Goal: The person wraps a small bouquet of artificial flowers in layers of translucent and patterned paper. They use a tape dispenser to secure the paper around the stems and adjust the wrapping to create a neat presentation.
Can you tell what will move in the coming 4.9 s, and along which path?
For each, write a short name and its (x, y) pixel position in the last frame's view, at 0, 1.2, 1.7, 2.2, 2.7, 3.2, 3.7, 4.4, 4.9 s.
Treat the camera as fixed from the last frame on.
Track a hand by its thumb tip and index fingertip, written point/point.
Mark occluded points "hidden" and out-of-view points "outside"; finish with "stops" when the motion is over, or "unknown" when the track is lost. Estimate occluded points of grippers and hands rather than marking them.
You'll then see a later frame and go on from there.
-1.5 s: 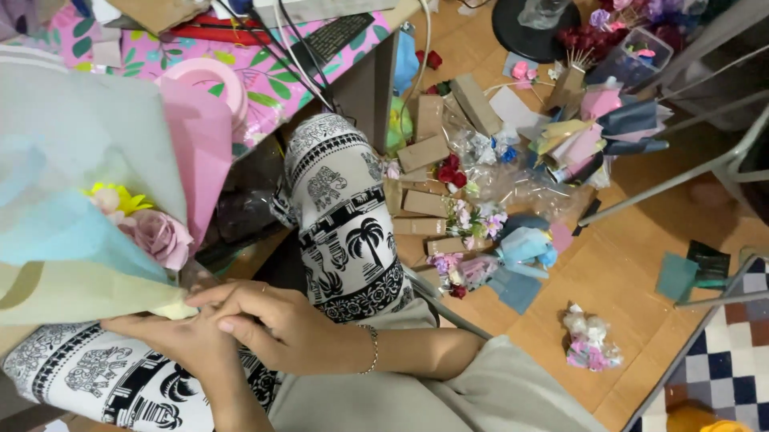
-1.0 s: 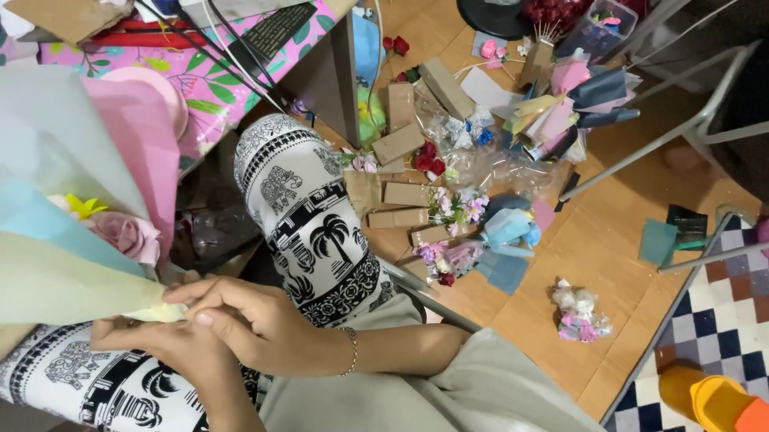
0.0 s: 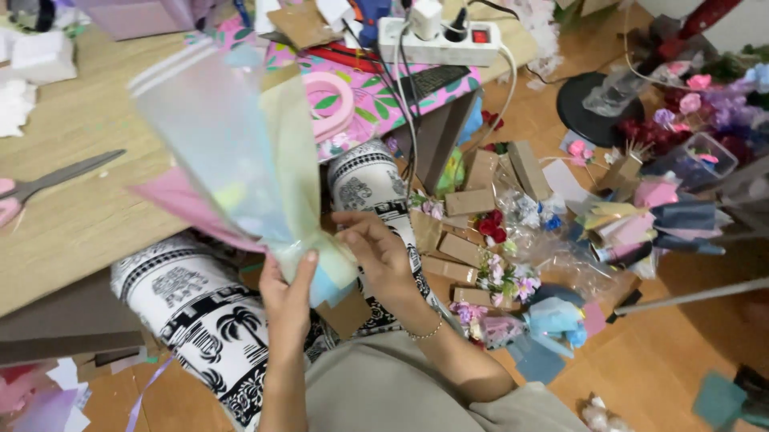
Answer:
paper-wrapped flower bouquet: (258, 204) (298, 205) (275, 254) (283, 269) (272, 281) (304, 279) (255, 270) (127, 109) (126, 112)
left hand: (315, 253)/(295, 234) (291, 328)/(278, 301) (263, 371)/(271, 308) (271, 368)/(268, 321) (279, 346)/(270, 332) (314, 347)/(298, 305) (285, 315)/(257, 297) (135, 205)/(118, 185) (143, 218)/(150, 204)
right hand: (353, 230)/(342, 240) (326, 255)/(339, 254) (308, 302)/(297, 281) (308, 310)/(318, 310) (315, 351)/(293, 316) (321, 251)/(328, 237) (315, 139)/(328, 131) (186, 154)/(197, 134) (240, 48)/(246, 50)

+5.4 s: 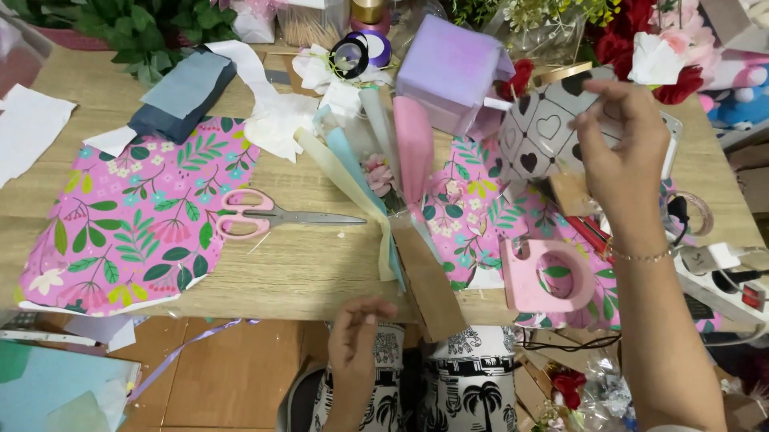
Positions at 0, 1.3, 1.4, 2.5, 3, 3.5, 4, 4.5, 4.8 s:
paper-wrapped flower bouquet: (384, 186) (384, 186) (384, 186) (384, 186) (384, 186) (384, 186) (384, 186) (400, 208) (356, 278)
heart-patterned translucent paper: (553, 126) (474, 296) (479, 299) (519, 341) (517, 344) (508, 347) (332, 275) (322, 280) (298, 287)
left hand: (374, 317)/(383, 301) (454, 351)/(436, 382) (457, 351)/(452, 342) (494, 363)/(512, 386) (487, 374)/(488, 382) (477, 379)/(452, 411) (337, 318)/(368, 326) (335, 304)/(330, 310) (333, 316)/(320, 304)
right hand: (590, 116)/(588, 88) (480, 302)/(493, 273) (487, 298)/(504, 284) (539, 301)/(548, 297) (544, 302)/(550, 308) (543, 315)/(540, 300) (437, 269)/(451, 234) (392, 299)/(429, 213) (355, 373)/(393, 286)

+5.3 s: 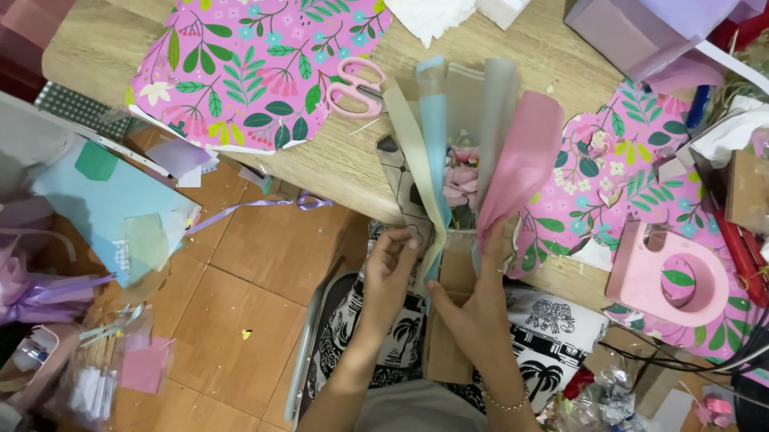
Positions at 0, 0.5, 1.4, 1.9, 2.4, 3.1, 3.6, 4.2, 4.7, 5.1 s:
paper-wrapped flower bouquet: (463, 192) (464, 194) (476, 195) (491, 193) (496, 192) (574, 152) (556, 150) (566, 146) stops
heart-patterned translucent paper: (400, 186) (411, 187) (429, 188) (451, 188) (465, 185) (562, 141) (534, 135) (541, 127) (534, 127) (534, 134)
pink tape dispenser: (667, 276) (667, 276) (667, 276) (667, 276) (667, 276) (667, 276) (670, 276) (579, 242) (540, 267) (531, 281)
left hand: (415, 245)/(418, 237) (432, 246)/(437, 245) (442, 254)/(446, 250) (462, 253)/(448, 243) (460, 248)/(456, 247) (527, 197)/(521, 196) (511, 198)/(504, 198) (542, 233)/(519, 188) (523, 204)/(513, 186) (541, 203)/(515, 193)
right hand: (426, 279)/(506, 216) (426, 277)/(506, 219) (433, 279)/(509, 229) (425, 279)/(510, 241) (455, 283)/(488, 245) (502, 256)/(541, 209) (620, 253)/(649, 251) (562, 292)/(588, 276) (535, 328)/(544, 310) (570, 343)/(583, 304)

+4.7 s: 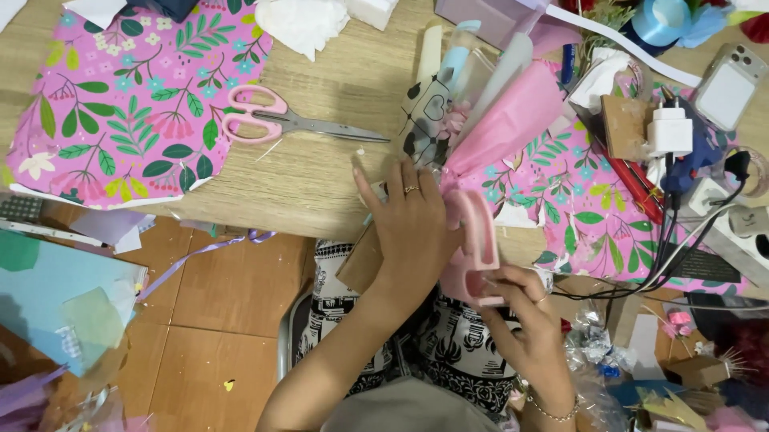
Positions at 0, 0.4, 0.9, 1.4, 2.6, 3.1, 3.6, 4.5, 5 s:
paper-wrapped flower bouquet: (463, 130) (464, 139) (464, 146) (470, 147) (477, 154) stops
heart-patterned translucent paper: (427, 120) (427, 126) (426, 133) (434, 127) (443, 125) (442, 119) stops
pink tape dispenser: (471, 246) (466, 267) (476, 274) (474, 277) (458, 273) (460, 269) (453, 273) (462, 272) (462, 270)
left hand: (438, 193)/(424, 179) (453, 188)/(427, 184) (437, 206)/(424, 181) (433, 205)/(429, 179) (439, 208)/(434, 174) (430, 222)/(432, 177) (439, 209)/(433, 174) (431, 211)/(436, 178) (431, 209)/(433, 176)
right hand: (479, 304)/(481, 286) (504, 311)/(509, 271) (566, 294)/(596, 259) (501, 325)/(502, 311) (490, 336)/(472, 318) (548, 350)/(558, 370) (477, 327)/(461, 311) (516, 346)/(492, 307) (492, 319)/(501, 341)

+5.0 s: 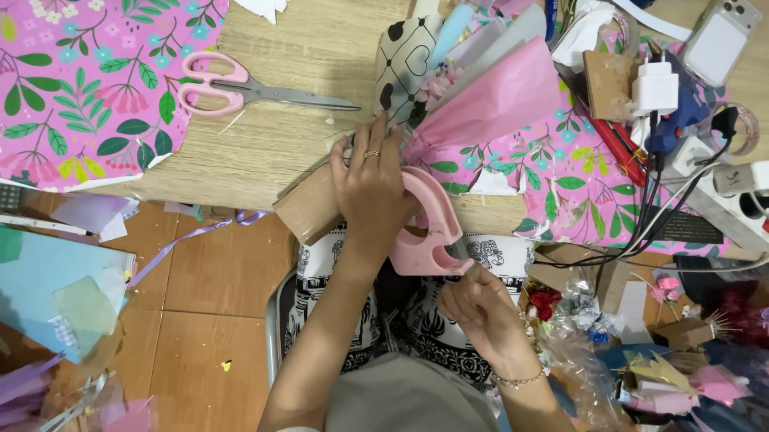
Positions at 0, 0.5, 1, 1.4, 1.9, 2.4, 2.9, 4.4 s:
pink tape dispenser: (427, 228) (422, 230) (427, 228) (450, 214) (560, 179) (553, 180) stops
left hand: (399, 169)/(398, 132) (402, 166)/(396, 130) (403, 166)/(396, 129) (414, 171)/(396, 131) (392, 151)/(397, 131) (386, 146)/(394, 123) (389, 139)/(402, 125) (395, 149)/(384, 115)
right hand: (464, 280)/(473, 300) (459, 279)/(472, 291) (459, 270)/(466, 257) (468, 246)/(509, 224) (597, 188)/(631, 177) (542, 190)/(529, 161) (441, 173)/(418, 157) (483, 118)/(488, 119)

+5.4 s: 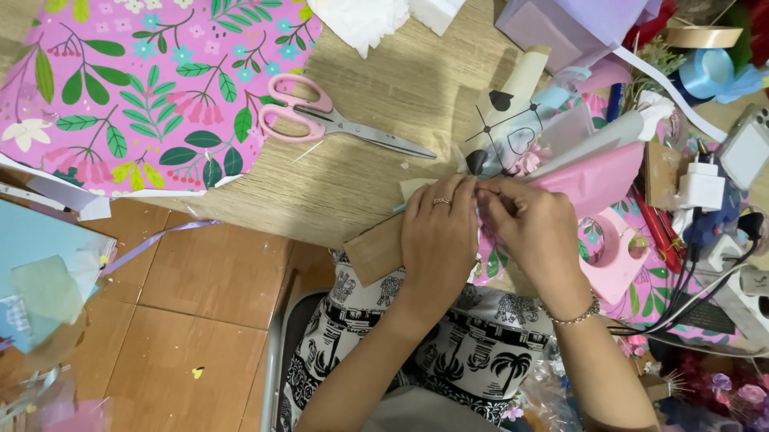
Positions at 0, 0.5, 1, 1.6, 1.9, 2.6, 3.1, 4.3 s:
paper-wrapped flower bouquet: (523, 168) (532, 178) (530, 177) (530, 184) (574, 195) (615, 217) (586, 206) (524, 207)
heart-patterned translucent paper: (505, 138) (511, 136) (507, 139) (497, 148) (545, 179) (572, 228) (519, 227) (477, 233)
left hand: (471, 200)/(474, 182) (475, 199)/(477, 180) (472, 197)/(470, 180) (468, 209)/(461, 196) (504, 244)/(494, 209) (560, 287)/(528, 234) (547, 272)/(488, 264) (497, 302)/(450, 231)
right hand: (488, 197)/(476, 184) (500, 228)/(519, 221) (497, 221)/(523, 233) (492, 224)/(489, 229) (503, 234)/(511, 225) (533, 263)/(544, 252) (551, 265)/(549, 250) (719, 328)/(719, 301)

